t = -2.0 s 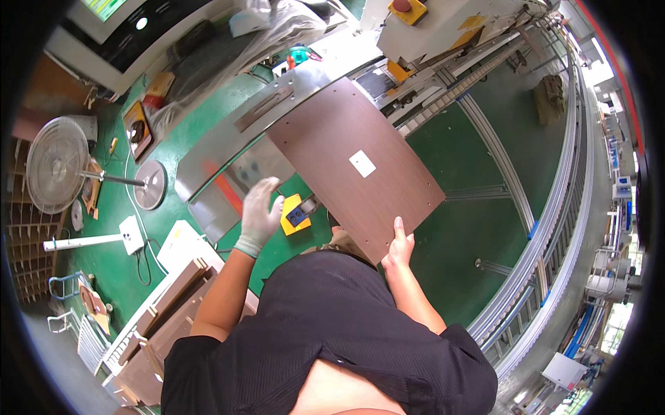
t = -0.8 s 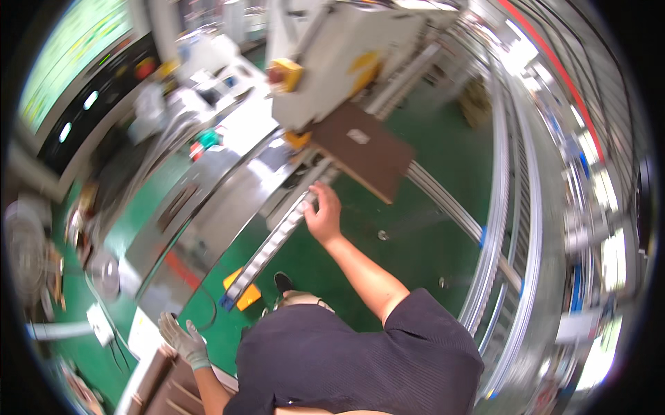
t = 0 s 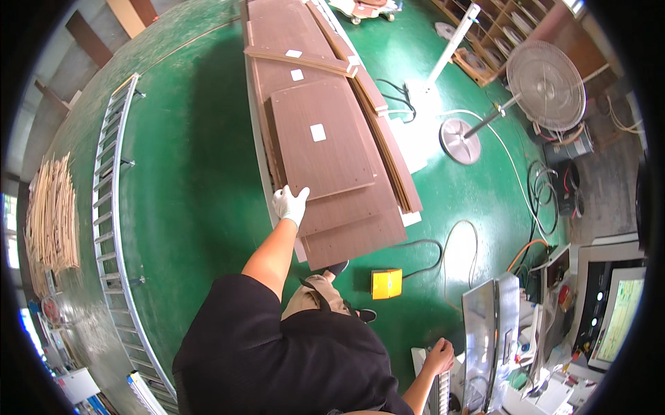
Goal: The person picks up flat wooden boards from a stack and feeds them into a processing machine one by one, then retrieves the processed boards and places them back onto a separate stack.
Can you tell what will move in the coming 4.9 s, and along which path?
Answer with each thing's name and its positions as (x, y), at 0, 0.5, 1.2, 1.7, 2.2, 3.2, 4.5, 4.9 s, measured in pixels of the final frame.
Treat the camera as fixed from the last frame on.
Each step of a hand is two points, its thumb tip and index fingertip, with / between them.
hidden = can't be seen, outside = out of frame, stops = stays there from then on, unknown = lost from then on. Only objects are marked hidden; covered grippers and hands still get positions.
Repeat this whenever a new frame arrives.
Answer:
brown wooden board with white label: (320, 137) (331, 179) (451, 336) (435, 385) (421, 410) outside stops
brown wooden board with white label: (338, 211) (338, 211) (338, 211) (338, 211) (338, 211) (319, 140) (352, 191) (387, 232)
left hand: (307, 192)/(286, 187) (320, 237)/(320, 238) (421, 296)/(425, 293) (443, 341)/(434, 337) (358, 268)/(351, 263) (301, 187)/(267, 188) (312, 229)/(315, 231) (325, 197)/(340, 204)
right hand: (442, 340)/(446, 343) (361, 255)/(361, 253) (411, 392)/(411, 384) (385, 409)/(380, 401) outside (418, 344)/(423, 339) (379, 237)/(382, 240) (393, 279)/(395, 273)

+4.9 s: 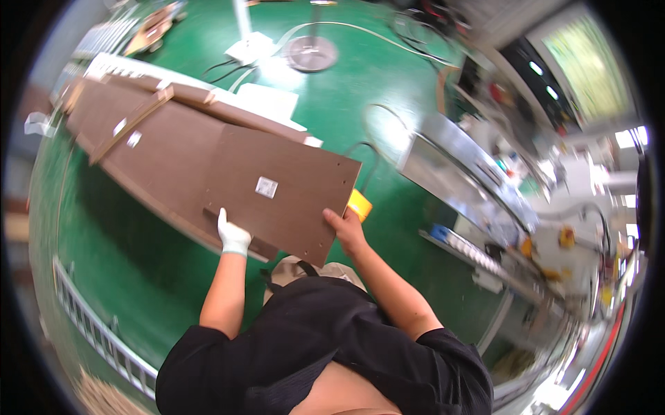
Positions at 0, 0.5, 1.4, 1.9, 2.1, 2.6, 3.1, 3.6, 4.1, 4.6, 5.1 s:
brown wooden board with white label: (274, 190) (462, 256) (523, 276) (558, 313) (558, 313) hidden hidden hidden hidden hidden hidden
left hand: (226, 206)/(242, 198) (413, 227)/(410, 222) (318, 221)/(313, 222) (450, 269)/(443, 267) (484, 263)/(485, 265) (395, 277)/(390, 249) outside (261, 314)/(259, 295) (321, 254)/(327, 240) (330, 219)/(313, 207) (321, 257)/(307, 241)
right hand: (329, 213)/(329, 205) (430, 310)/(422, 298) (474, 312)/(469, 305) (498, 320)/(497, 321) (487, 276)/(485, 270) (348, 191)/(336, 194) (230, 313)/(228, 310) (264, 259)/(256, 262) (325, 227)/(315, 236) (299, 195)/(294, 203) (298, 218)/(287, 231)

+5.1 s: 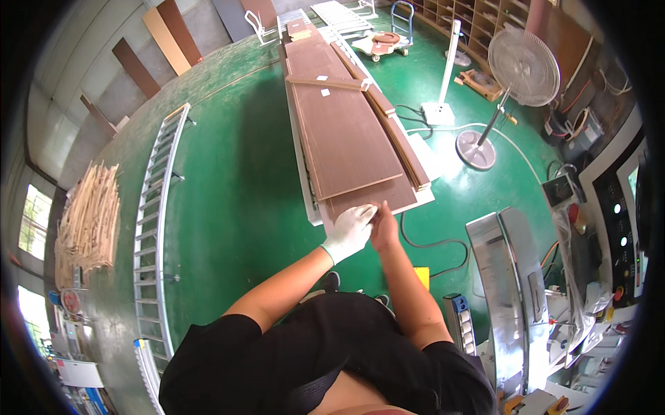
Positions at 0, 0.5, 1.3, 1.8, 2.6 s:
left hand: (370, 226)/(373, 210) (399, 239)/(403, 240) (345, 243)/(352, 229) (367, 221)/(376, 211) (379, 227)/(387, 224)
right hand: (380, 203)/(366, 204) (412, 239)/(404, 230) (366, 234)/(355, 229) (399, 209)/(392, 209) (394, 222)/(393, 218)

